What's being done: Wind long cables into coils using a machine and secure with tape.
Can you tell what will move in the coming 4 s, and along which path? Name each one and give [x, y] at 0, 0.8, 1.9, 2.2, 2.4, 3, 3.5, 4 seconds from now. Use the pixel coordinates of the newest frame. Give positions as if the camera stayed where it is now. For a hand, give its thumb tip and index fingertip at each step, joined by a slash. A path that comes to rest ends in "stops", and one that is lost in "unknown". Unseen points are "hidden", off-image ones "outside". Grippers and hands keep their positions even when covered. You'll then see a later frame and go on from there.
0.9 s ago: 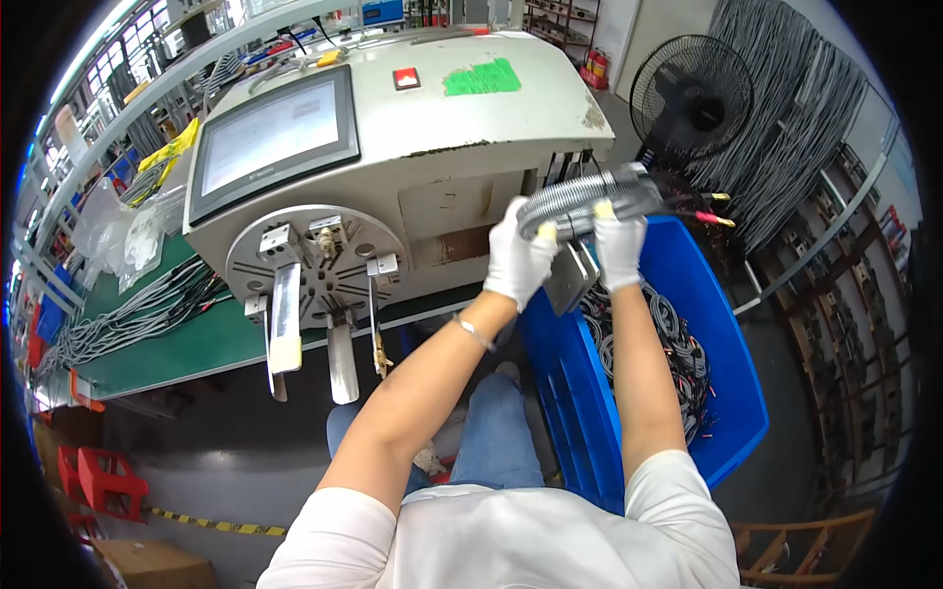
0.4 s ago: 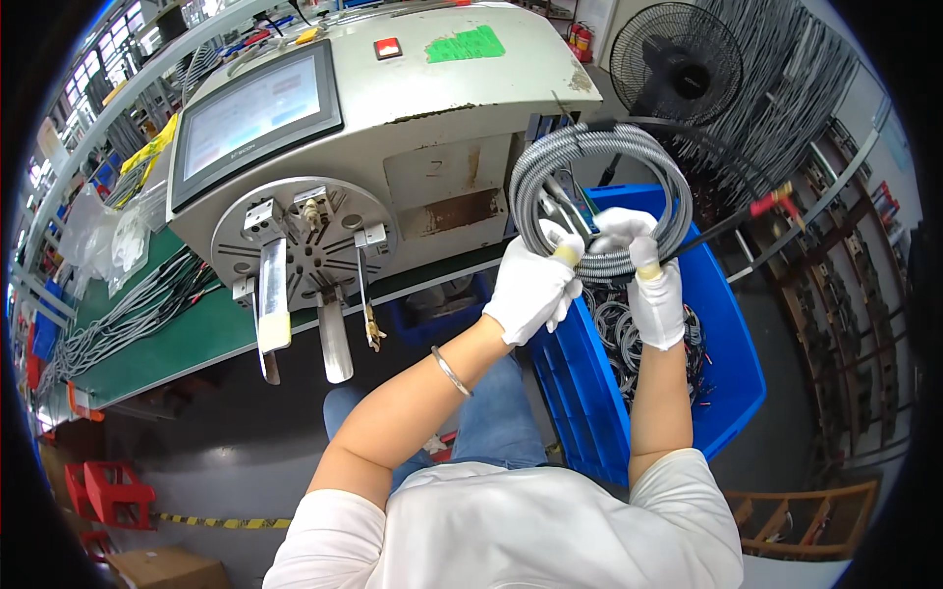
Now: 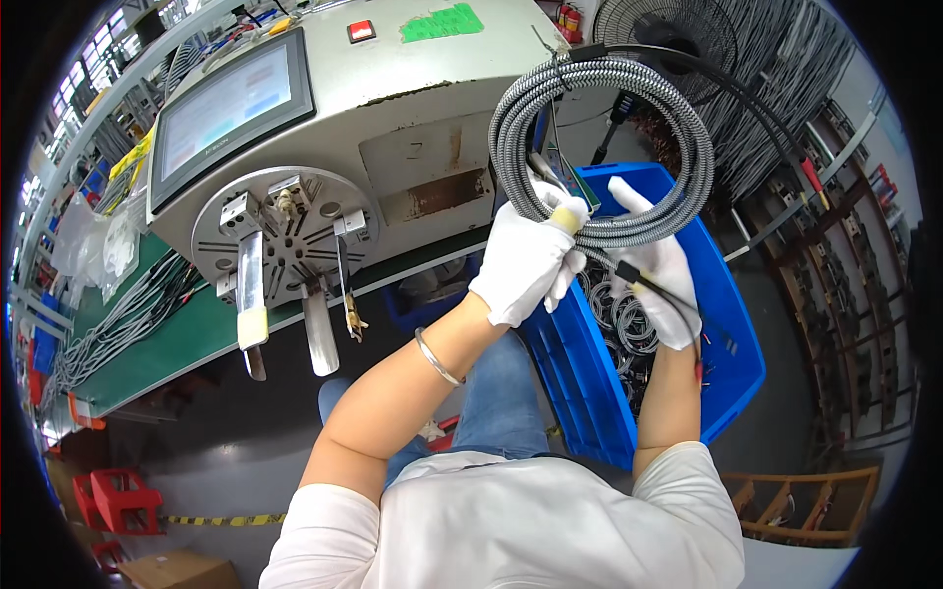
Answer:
coiled grey armored cable: [601, 152] [586, 255] [455, 365] [455, 347] [459, 353] [466, 357] [482, 381] [491, 368]
left hand: [580, 203]/[578, 219] [560, 308]/[547, 315] [447, 366]/[427, 362] [447, 359]/[430, 355] [469, 373]/[444, 357] [472, 376]/[444, 360] [492, 384]/[466, 413] [536, 414]/[505, 439]
right hand: [606, 246]/[603, 210] [646, 314]/[606, 326] [467, 382]/[476, 365] [465, 343]/[480, 325] [462, 356]/[477, 333] [477, 362]/[487, 338] [488, 378]/[499, 366] [516, 354]/[506, 307]

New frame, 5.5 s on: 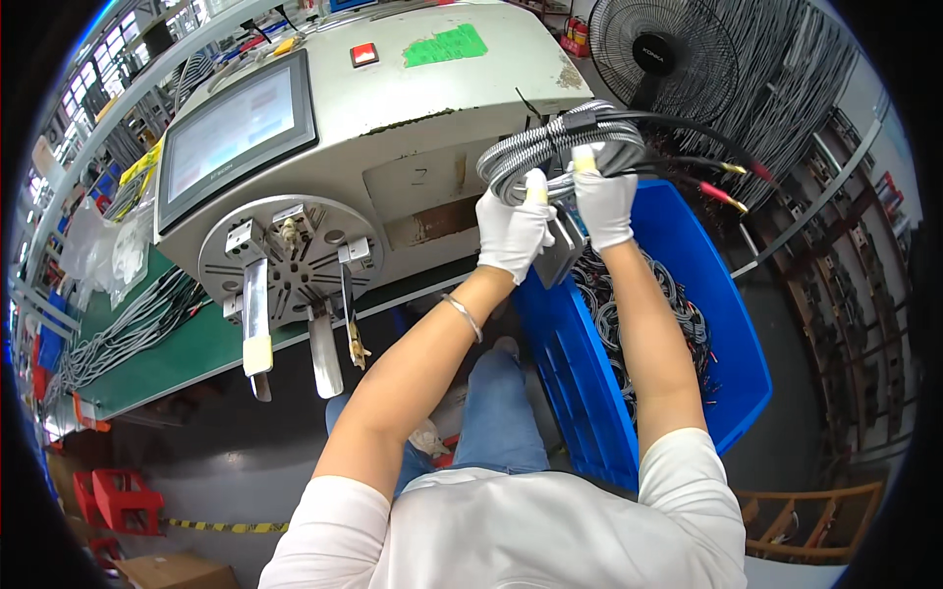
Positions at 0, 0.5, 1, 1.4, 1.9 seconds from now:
coiled grey armored cable: [561, 150] [557, 159] [558, 156] [651, 175] hidden
left hand: [542, 172]/[543, 185] [521, 172]/[515, 174] [522, 176]/[510, 168] [593, 248]/[583, 242] [292, 394]/[294, 389]
right hand: [572, 149]/[571, 160] [556, 148]/[556, 156] [553, 149]/[553, 158] [686, 157]/[664, 142] [672, 270]/[666, 276]

